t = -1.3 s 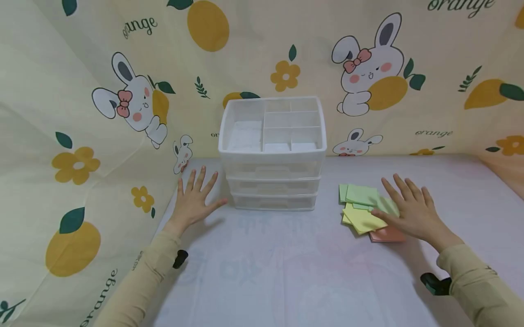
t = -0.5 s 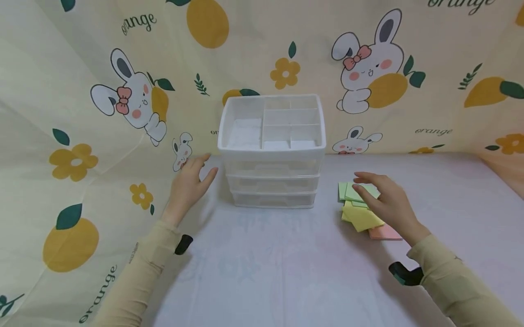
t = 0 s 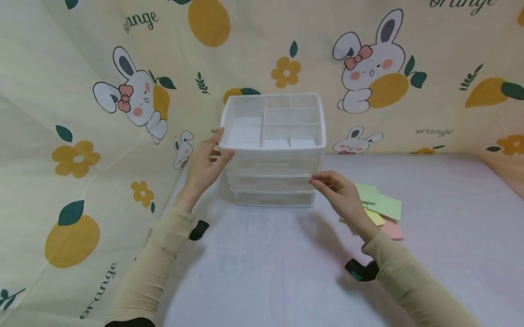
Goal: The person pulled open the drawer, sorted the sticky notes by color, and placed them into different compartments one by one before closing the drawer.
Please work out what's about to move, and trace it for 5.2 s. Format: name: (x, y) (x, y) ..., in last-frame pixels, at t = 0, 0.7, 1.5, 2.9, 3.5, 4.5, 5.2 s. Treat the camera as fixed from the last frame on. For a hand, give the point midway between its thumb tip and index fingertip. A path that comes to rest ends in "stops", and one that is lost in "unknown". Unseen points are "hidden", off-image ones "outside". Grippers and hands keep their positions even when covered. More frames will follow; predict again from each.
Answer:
clear plastic drawer: (273, 166) (273, 166) (273, 171) (272, 186) stops
right hand: (317, 180) (282, 172) (281, 175) (283, 204) (284, 211) (369, 168) (376, 189)

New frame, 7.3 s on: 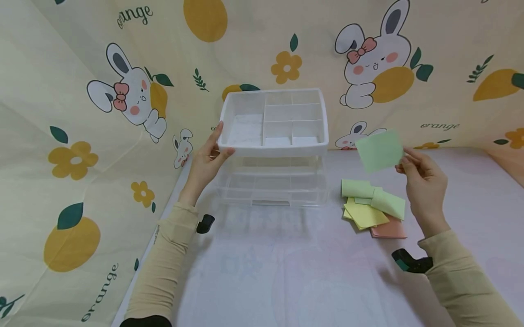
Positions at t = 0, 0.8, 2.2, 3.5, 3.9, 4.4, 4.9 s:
green sticky note pad: (380, 151) (344, 137) (242, 176) (243, 182) stops
right hand: (406, 153) (375, 137) (260, 161) (263, 161) (316, 142) (371, 152) (383, 176)

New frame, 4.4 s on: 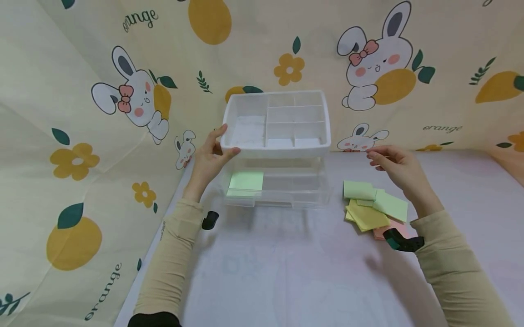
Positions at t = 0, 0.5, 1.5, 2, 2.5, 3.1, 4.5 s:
green sticky note pad: (391, 205) (391, 205) (392, 205) (394, 204) (391, 185) (387, 153) (280, 178)
right hand: (373, 153) (385, 178) (408, 203) (411, 196) unknown

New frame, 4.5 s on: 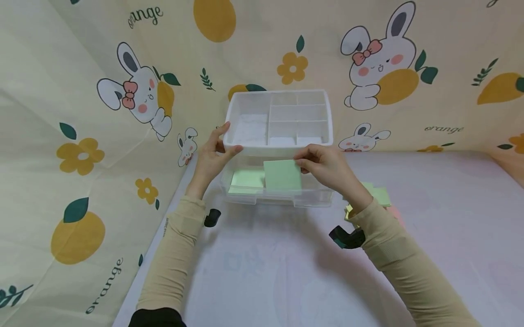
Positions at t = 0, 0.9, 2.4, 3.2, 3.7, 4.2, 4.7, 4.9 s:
right hand: (300, 162) (298, 166) (364, 153) (372, 177) (370, 184) (373, 180) (378, 173) (384, 169)

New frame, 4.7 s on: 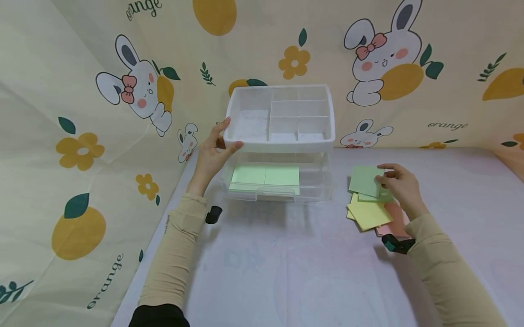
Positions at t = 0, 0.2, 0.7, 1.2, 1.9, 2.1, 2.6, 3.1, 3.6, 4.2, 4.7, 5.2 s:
green sticky note pad: (366, 181) (368, 175) (373, 156) (367, 140) (315, 149) (309, 161) (308, 173) (307, 174) (306, 178) stops
right hand: (380, 170) (386, 166) (395, 151) (393, 133) (342, 146) (334, 152) (326, 159) (323, 160) (322, 164) (330, 158) (359, 156) (372, 168)

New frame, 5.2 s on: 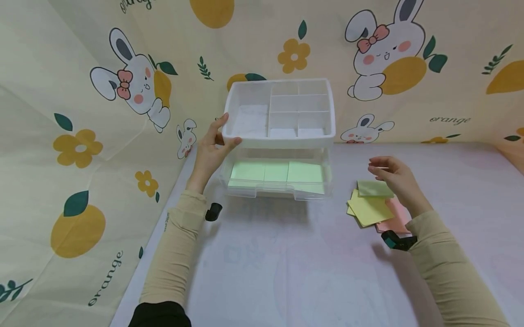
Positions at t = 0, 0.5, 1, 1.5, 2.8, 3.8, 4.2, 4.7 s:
green sticky note pad: (375, 188) (375, 188) (375, 189) (374, 187) (372, 145) (293, 151) (278, 169) (277, 173)
right hand: (373, 164) (378, 174) (386, 179) (390, 175) (403, 130) (318, 139) (299, 152) (295, 158)

